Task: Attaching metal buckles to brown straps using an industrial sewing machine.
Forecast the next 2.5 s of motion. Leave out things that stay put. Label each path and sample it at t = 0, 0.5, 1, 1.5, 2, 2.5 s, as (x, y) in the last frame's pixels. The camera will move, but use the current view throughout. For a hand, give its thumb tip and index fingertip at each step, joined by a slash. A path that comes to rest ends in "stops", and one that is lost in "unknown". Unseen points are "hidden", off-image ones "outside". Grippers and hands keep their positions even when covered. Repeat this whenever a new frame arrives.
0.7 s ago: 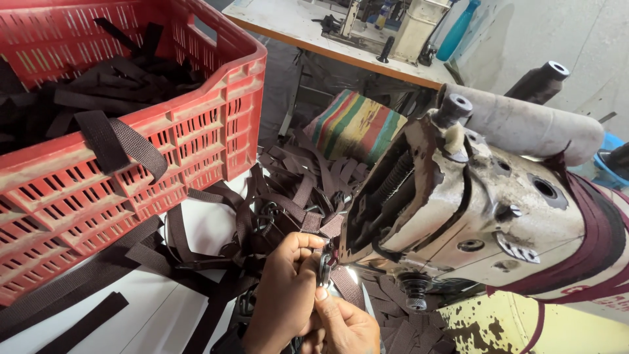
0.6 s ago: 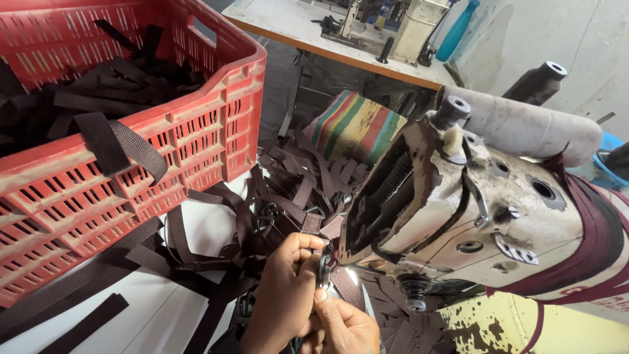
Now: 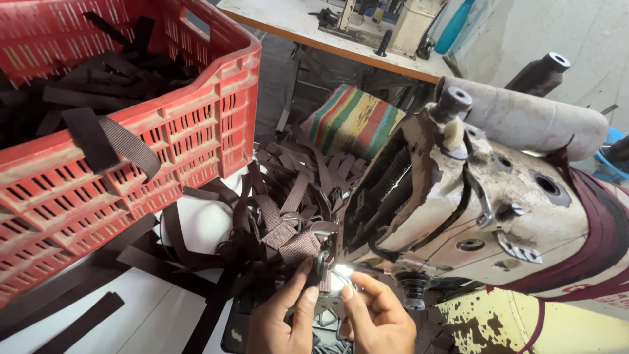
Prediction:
brown strap with metal buckle: (323, 273) (323, 268) (321, 267) (302, 288) (318, 278) (287, 288)
left hand: (314, 296)/(313, 267) (312, 284)/(315, 253) (299, 264)/(308, 251) (307, 333)/(305, 303) (310, 325)/(308, 278) (278, 275)/(272, 276)
right hand: (346, 294)/(351, 282) (349, 276)/(349, 278) (349, 276)/(350, 277) (316, 314)/(307, 315) (329, 307)/(319, 317) (394, 304)/(396, 304)

